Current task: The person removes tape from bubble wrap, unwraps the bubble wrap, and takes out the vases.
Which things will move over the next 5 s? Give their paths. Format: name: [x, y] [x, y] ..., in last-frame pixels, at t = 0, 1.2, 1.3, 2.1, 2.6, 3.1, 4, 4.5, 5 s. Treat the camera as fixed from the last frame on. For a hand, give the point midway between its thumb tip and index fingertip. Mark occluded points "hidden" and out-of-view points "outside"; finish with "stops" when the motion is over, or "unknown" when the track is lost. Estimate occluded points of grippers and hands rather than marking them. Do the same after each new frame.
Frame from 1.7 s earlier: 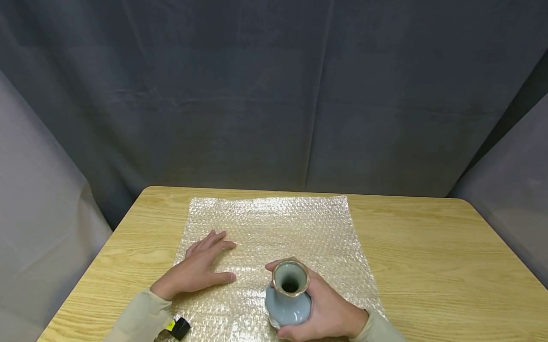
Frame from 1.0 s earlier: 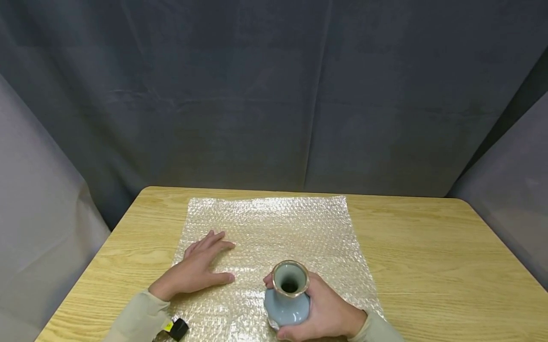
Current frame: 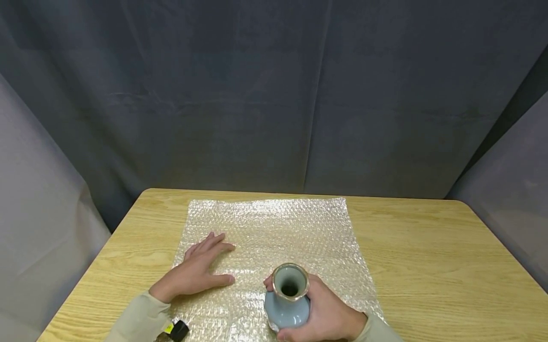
light blue ceramic vase: [288, 302] [288, 302] [288, 301] [289, 300] [291, 297] [295, 290] [300, 281] [303, 276] [305, 273]
right hand: [280, 304] [279, 301] [279, 300] [281, 299] [283, 297] [286, 291] [292, 280] [295, 276] [298, 270]

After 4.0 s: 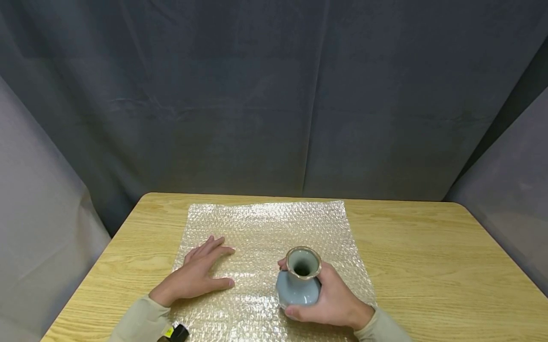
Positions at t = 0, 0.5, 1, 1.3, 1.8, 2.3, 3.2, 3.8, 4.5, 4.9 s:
light blue ceramic vase: [299, 283] [302, 278] [304, 275] [307, 273] [308, 271] [310, 267] [316, 261] [322, 255] [328, 250] [334, 246]
right hand: [291, 282] [294, 278] [297, 273] [299, 271] [300, 268] [302, 265] [309, 256] [316, 250] [322, 243] [328, 238]

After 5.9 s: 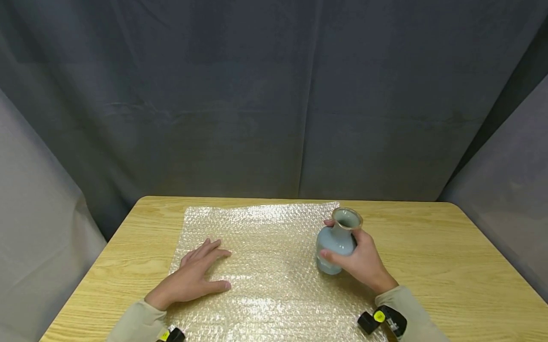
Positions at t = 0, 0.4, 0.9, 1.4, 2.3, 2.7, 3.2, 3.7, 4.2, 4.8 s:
light blue ceramic vase: [337, 241] [338, 240] [340, 239] [343, 238] [347, 236] [351, 234] [355, 232] [358, 231] [362, 229] [368, 227]
right hand: [332, 234] [333, 233] [336, 231] [337, 231] [342, 228] [345, 226] [349, 224] [353, 222] [358, 220] [363, 218]

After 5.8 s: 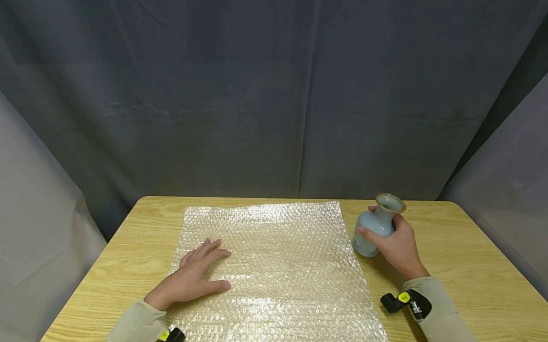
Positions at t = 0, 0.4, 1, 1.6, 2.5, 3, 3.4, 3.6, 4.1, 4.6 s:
light blue ceramic vase: [376, 226] [378, 226] [382, 225] [389, 225] [397, 225] stops
right hand: [372, 216] [374, 215] [379, 214] [385, 214] [394, 214] stops

